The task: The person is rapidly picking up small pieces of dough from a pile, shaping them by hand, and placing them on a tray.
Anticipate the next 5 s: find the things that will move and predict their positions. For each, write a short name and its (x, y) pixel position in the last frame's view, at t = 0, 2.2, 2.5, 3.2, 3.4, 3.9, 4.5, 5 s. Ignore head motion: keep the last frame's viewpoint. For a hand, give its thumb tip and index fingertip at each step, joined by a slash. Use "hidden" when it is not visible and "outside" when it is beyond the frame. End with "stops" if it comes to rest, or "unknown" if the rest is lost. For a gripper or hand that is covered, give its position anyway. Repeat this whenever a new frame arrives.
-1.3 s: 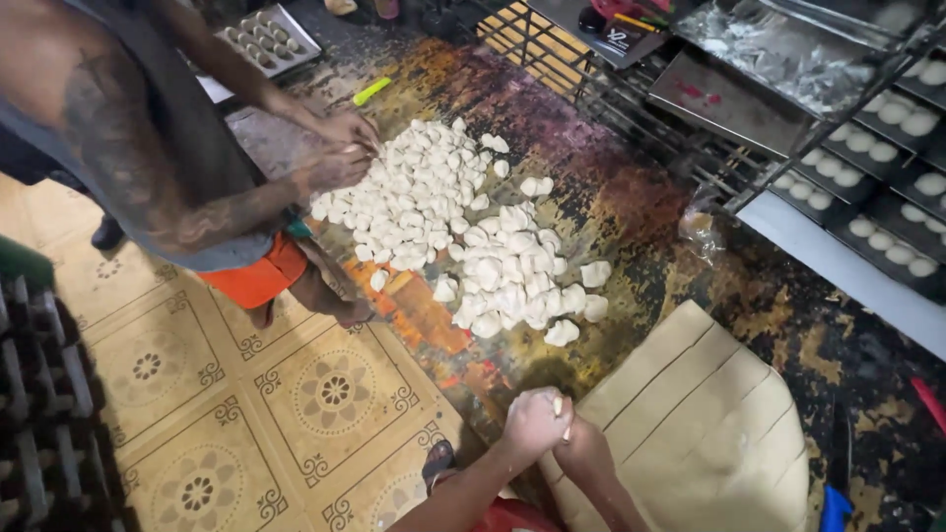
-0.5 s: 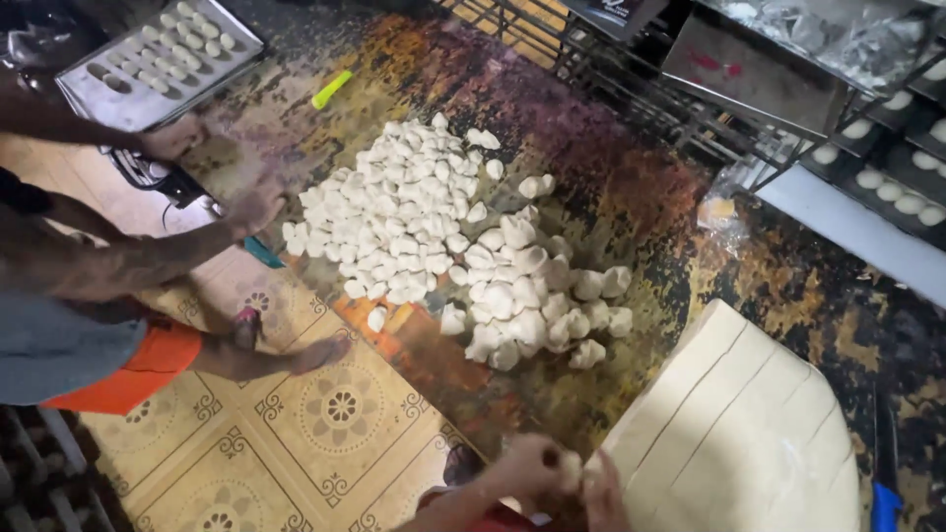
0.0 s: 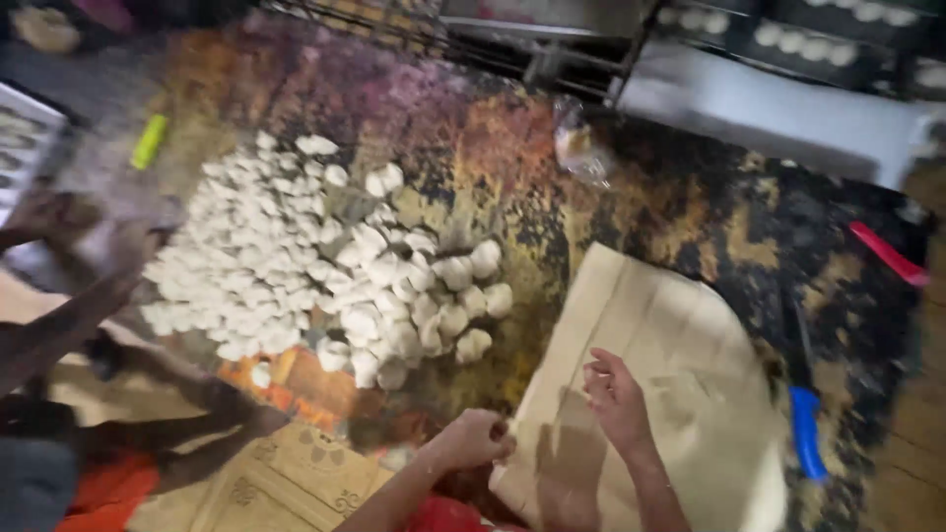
long dough strip: (559, 362) (475, 465) (484, 461) (505, 450) (508, 467) (544, 462) (544, 463) (553, 456)
round dough piece: hidden hidden hidden hidden hidden hidden (393, 327) (401, 261)
left hand: (506, 443)/(498, 444) (408, 487)/(416, 463) (404, 468)/(405, 425) (380, 480)/(382, 461) (386, 493)/(399, 468) (424, 459)/(424, 466) (372, 453)/(371, 391) (442, 451)/(440, 460)

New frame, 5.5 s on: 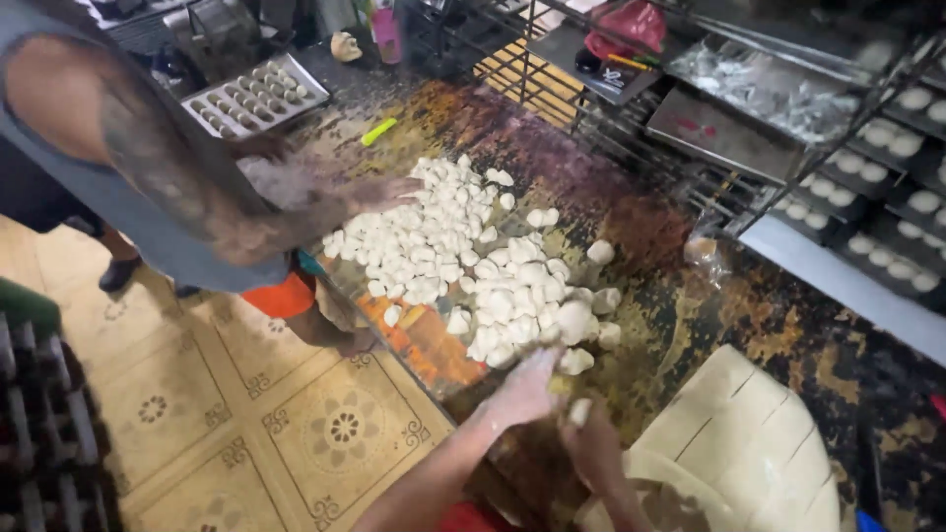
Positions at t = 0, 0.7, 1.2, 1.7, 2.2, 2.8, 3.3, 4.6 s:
long dough strip: (658, 470) (654, 467) (668, 489) (666, 488) (671, 487) (663, 501) (621, 468) (597, 468)
left hand: (571, 395)/(561, 345) (579, 430)/(565, 441) (581, 379)/(567, 336) (586, 465)/(588, 463) (602, 425)/(582, 444) (589, 458)/(581, 461) (614, 461)/(627, 450) (580, 441)/(586, 437)
right hand: (560, 407)/(578, 398) (560, 453)/(569, 454) (581, 415)/(600, 394) (597, 485)/(589, 476) (587, 453)/(590, 463) (585, 479)/(579, 441) (633, 488)/(634, 468) (582, 512)/(585, 434)

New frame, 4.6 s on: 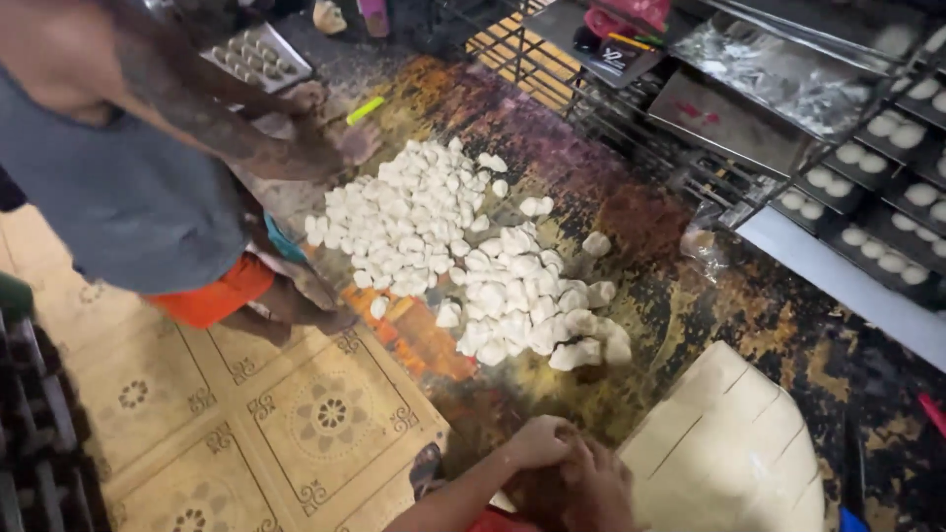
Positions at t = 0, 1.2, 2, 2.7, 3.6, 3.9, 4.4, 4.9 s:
long dough strip: (588, 470) (622, 514) (577, 495) (554, 435) (551, 469) (552, 462) (558, 459) (487, 440)
round dough piece: hidden hidden (519, 403) (498, 382) stops
left hand: (572, 443)/(578, 438) (578, 433)/(565, 441) (552, 416)/(543, 400) (563, 426)/(547, 433) (541, 454)/(552, 440) (559, 461)/(564, 453) (568, 451)/(554, 463) (545, 368)/(534, 315)
right hand: (572, 513)/(577, 434) (563, 455)/(570, 452) (536, 438)/(548, 413) (543, 451)/(553, 445) (544, 484)/(559, 445) (551, 477)/(554, 457) (548, 474)/(552, 476) (457, 427)/(464, 437)

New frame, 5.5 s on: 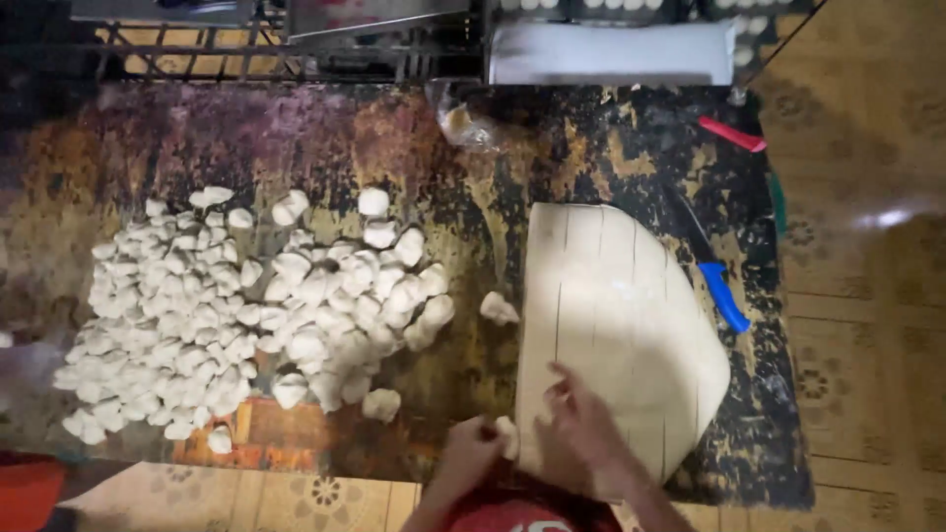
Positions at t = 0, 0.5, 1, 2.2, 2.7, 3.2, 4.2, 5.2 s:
long dough strip: (506, 436) (523, 412) hidden hidden hidden hidden hidden hidden
long dough strip: (542, 325) (542, 325) (541, 274) (466, 377) (465, 430) (519, 394) (547, 387) (546, 392)
ragged dough scrap: (498, 309) (509, 299) (460, 261) stops
round dough piece: hidden hidden hidden hidden hidden hidden (473, 519) (343, 443)
left hand: (505, 433)/(503, 448) (512, 296)/(507, 292) (560, 217)/(541, 203) (427, 459)/(392, 439) (458, 468)/(431, 447) (455, 453)/(441, 418) (453, 498)/(454, 506) (456, 520)/(455, 499)
right hand: (555, 395)/(549, 367) (583, 258)/(579, 232) (580, 256)/(581, 221) (520, 385)/(529, 360) unknown

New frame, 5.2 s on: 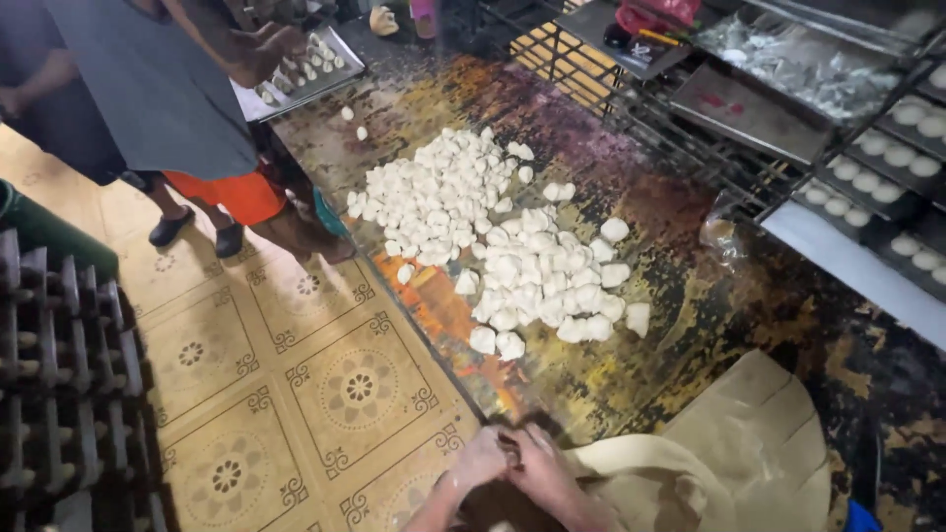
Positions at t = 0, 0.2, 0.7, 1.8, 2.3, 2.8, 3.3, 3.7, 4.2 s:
long dough strip: (643, 451) (642, 452) (648, 463) (647, 482) (634, 482) (627, 498) (629, 499) (590, 472) (555, 455)
round dough piece: hidden (513, 431) (484, 323) (490, 307) (490, 307) (490, 307) (490, 307) hidden hidden
left hand: (512, 455)/(518, 446) (516, 422)/(516, 439) (508, 388)/(493, 338) (542, 461)/(542, 449) (558, 444)/(555, 457) (551, 400)/(519, 358) (575, 486)/(570, 462) (580, 456)/(572, 465) (558, 376)/(533, 351)
right hand: (508, 465)/(508, 441) (506, 443)/(511, 439) (521, 414)/(528, 393) (538, 469)/(530, 441) (545, 480)/(559, 447) (545, 456)/(548, 455) (565, 493)/(567, 474) (572, 496)/(593, 452) (549, 460)/(556, 454)

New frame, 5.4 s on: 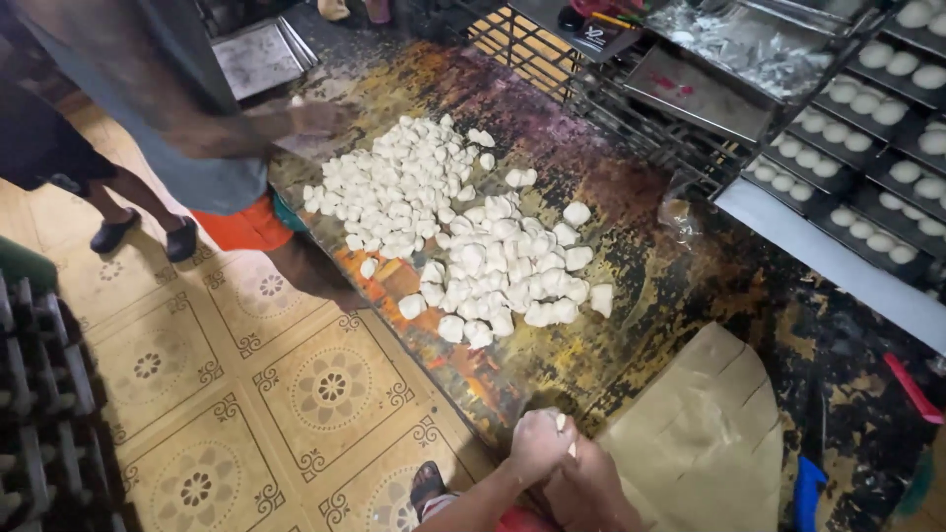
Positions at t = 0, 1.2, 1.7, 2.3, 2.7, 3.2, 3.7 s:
long dough strip: (565, 429) (549, 438) (534, 430) (538, 427) (534, 437) (530, 432) (566, 409)
left hand: (565, 421)/(558, 432) (554, 435)/(550, 440) (539, 416)/(530, 431) (547, 405)/(519, 346) (537, 428)/(533, 440) (532, 413)/(524, 429) (540, 368)/(514, 312)
right hand: (560, 435)/(555, 440) (545, 465)/(553, 443) (526, 438)/(531, 439) (527, 438)/(549, 387) (528, 461)/(533, 435) (522, 457)/(531, 460) (521, 443)/(515, 433)

